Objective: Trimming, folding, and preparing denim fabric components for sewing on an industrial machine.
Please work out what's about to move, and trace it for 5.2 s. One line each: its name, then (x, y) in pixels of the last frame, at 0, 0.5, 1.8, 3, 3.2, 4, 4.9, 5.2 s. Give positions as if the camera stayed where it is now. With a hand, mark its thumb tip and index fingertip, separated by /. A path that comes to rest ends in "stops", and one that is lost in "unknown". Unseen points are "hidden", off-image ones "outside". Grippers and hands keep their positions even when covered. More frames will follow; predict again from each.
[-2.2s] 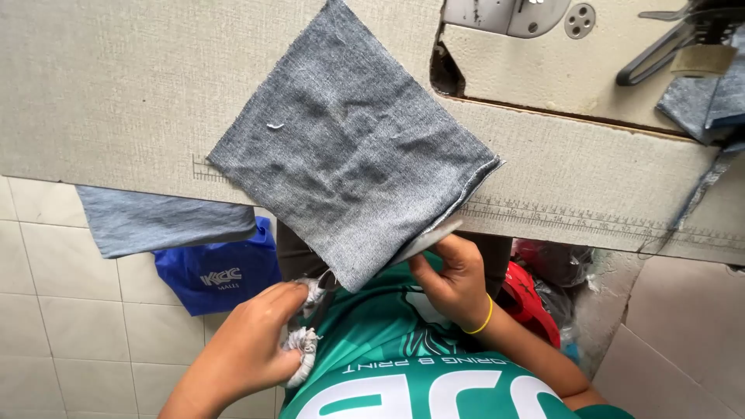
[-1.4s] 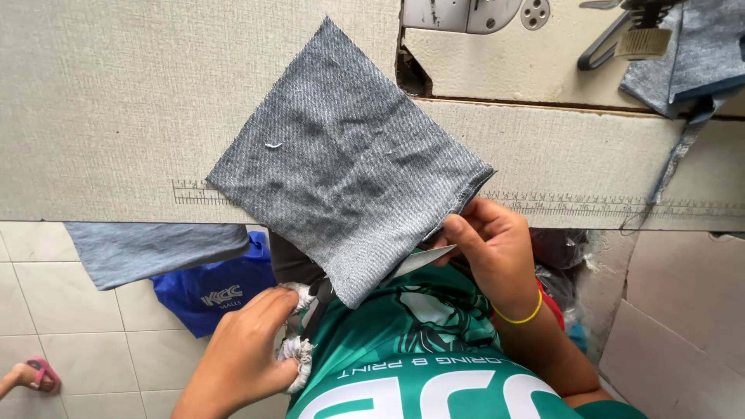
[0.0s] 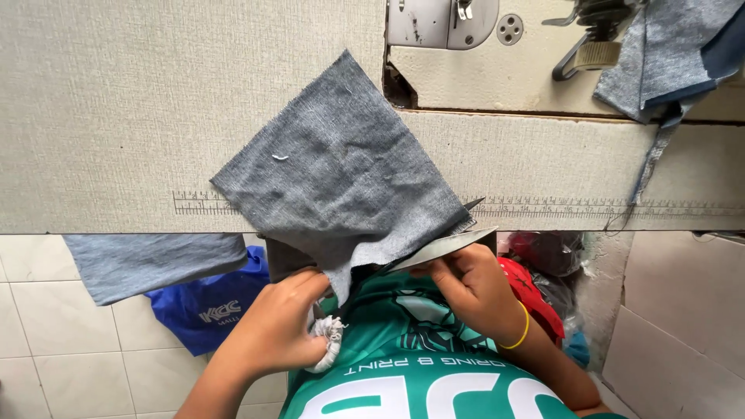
square denim piece: (340, 180) (344, 174) (393, 176) (400, 159) (403, 185) (403, 167) (424, 137) (424, 137)
black scissors with cloth-wrapped handles: (363, 276) (369, 269) (152, 120) outside stops
left hand: (312, 336)/(315, 308) (305, 323)/(300, 310) (229, 225)/(189, 255) (297, 239)/(336, 188) (306, 257)/(334, 238) (317, 151)/(325, 157) (212, 98)/(222, 57) (396, 181)/(373, 128)
right hand: (428, 259)/(409, 270) (445, 255)/(433, 245) (538, 223)/(547, 202) (434, 270)/(432, 228) (470, 256)/(448, 242) (463, 194)/(500, 141) (440, 311)/(433, 280) (483, 170)/(473, 149)

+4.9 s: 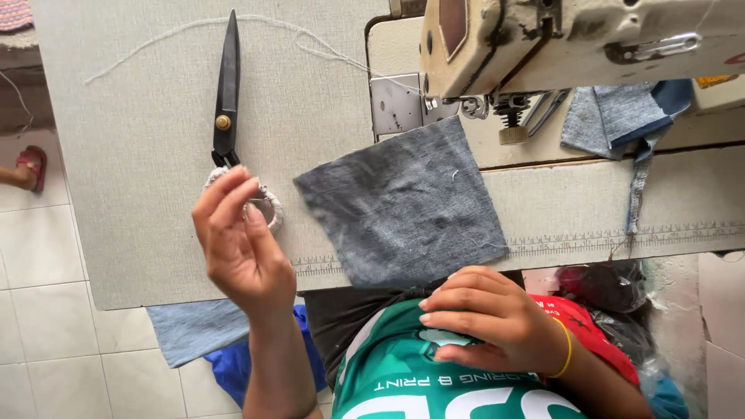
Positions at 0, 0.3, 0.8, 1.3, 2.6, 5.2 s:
square denim piece: (407, 207) (407, 207) (401, 211) (403, 215) (399, 262) (418, 234)
left hand: (248, 207)/(253, 183) (391, 242)/(366, 205) (381, 246)/(366, 204) (384, 242)/(361, 195) (359, 281)/(353, 272) (359, 210)/(349, 195)
right hand: (432, 349)/(425, 322) (461, 226)/(448, 210) (448, 243)/(449, 204) (439, 239)/(449, 189) (473, 262)/(478, 255) unknown

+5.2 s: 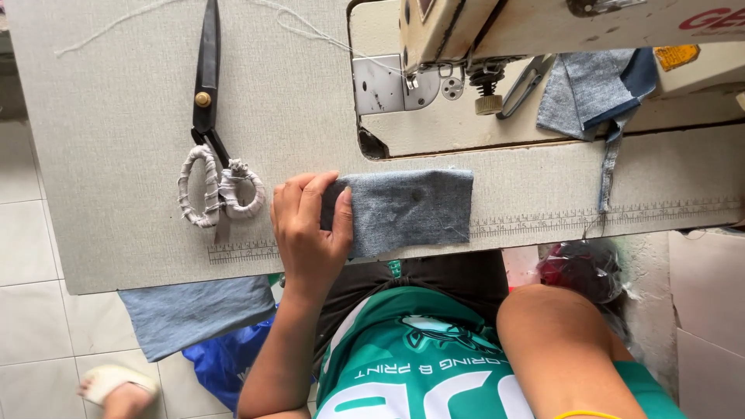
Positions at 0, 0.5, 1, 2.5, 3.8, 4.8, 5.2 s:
square denim piece: (402, 212) (392, 214) (398, 208) (372, 175) (387, 171) (358, 186) (363, 183)
black scissors with cloth-wrapped handles: (204, 102) (204, 102) (204, 102) (215, 121) (175, 124) stops
left hand: (343, 190)/(334, 175) (326, 211)/(304, 185) (344, 215)/(317, 213) (250, 214)/(209, 184) (376, 141)/(361, 143) (314, 229)/(326, 220) (310, 215)/(314, 210)

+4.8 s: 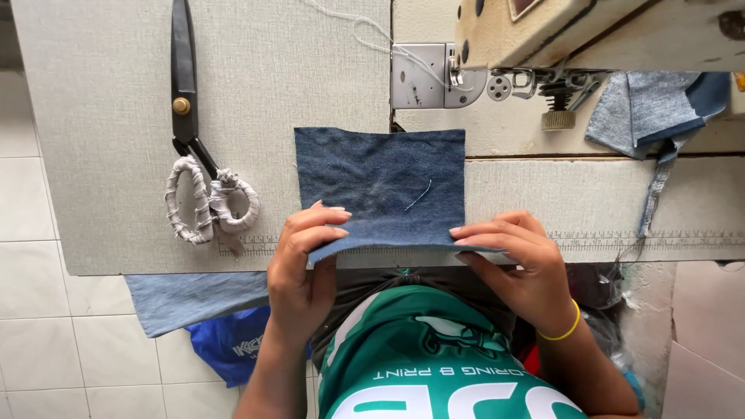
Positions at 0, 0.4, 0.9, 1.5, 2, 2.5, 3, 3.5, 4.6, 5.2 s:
square denim piece: (384, 196) (387, 190) (389, 188) (383, 185) (430, 155) stops
left hand: (335, 243)/(348, 234) (329, 223)/(333, 218) (335, 213)/(321, 196) (448, 243)/(449, 203) (414, 257)/(418, 258) (416, 272)/(420, 264) (417, 263)/(405, 264) (417, 255)/(414, 261) (410, 255)/(422, 248) (398, 268)/(413, 254)
right hand: (460, 250)/(455, 247) (462, 236)/(464, 229) (460, 231)/(484, 223) (454, 270)/(480, 230) (463, 245)/(495, 194) (447, 270)/(434, 256) (443, 249)/(438, 246) (432, 274)/(438, 265) (443, 254)/(451, 257) (439, 238)/(443, 239)

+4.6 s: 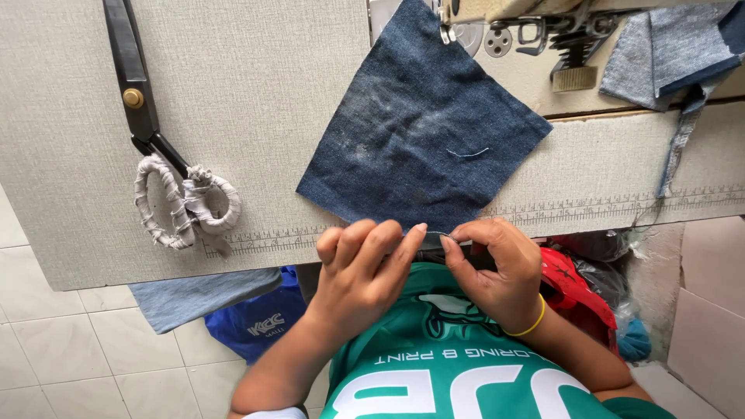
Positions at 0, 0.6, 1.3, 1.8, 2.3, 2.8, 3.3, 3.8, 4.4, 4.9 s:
square denim piece: (419, 130) (421, 134) (422, 132) (429, 136) (436, 133) (442, 131) (372, 123) (347, 102) (343, 89) (324, 42)
left hand: (408, 243)/(421, 235) (397, 256)/(411, 241) (380, 246)/(374, 215) (350, 199)/(331, 205) (375, 193)/(371, 190) (371, 201)/(374, 187) (379, 226)/(367, 199) (418, 157)/(424, 140) (428, 133)/(435, 113) (428, 87)/(433, 59)
right hand: (444, 237)/(453, 240) (440, 219)/(443, 220) (430, 247)/(420, 238) (428, 254)/(417, 239) (430, 251)/(418, 238) (414, 280)/(411, 240) (416, 266)/(426, 203) (431, 235)/(434, 171) (433, 226)/(437, 149) (449, 183)/(440, 98)

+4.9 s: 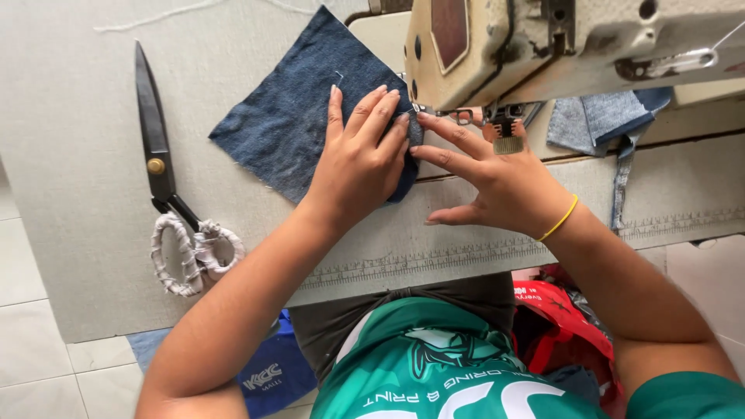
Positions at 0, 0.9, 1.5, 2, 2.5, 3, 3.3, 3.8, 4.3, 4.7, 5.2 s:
square denim piece: (317, 114) (362, 218) (398, 207) (390, 174) (387, 174) (388, 176) (389, 175) (389, 170) (384, 139) (377, 90) (375, 67)
left hand: (403, 145)/(407, 123) (378, 234)/(412, 213) (305, 269)/(327, 252) (378, 267)/(395, 244) (397, 277)/(391, 270) (392, 268)/(386, 268) (392, 270)/(397, 258) (392, 267)/(396, 265) (403, 216)/(409, 167) (406, 148)/(407, 90) (401, 111)/(405, 56)
right hand: (429, 223)/(415, 152) (429, 254)/(435, 241) (446, 295)/(434, 285) (434, 271)/(430, 266) (423, 253)/(422, 252) (415, 240)/(412, 239) (417, 248)/(419, 242) (399, 298)/(401, 263) (404, 285)/(415, 225) (428, 229)/(426, 165) (427, 203)/(430, 131)

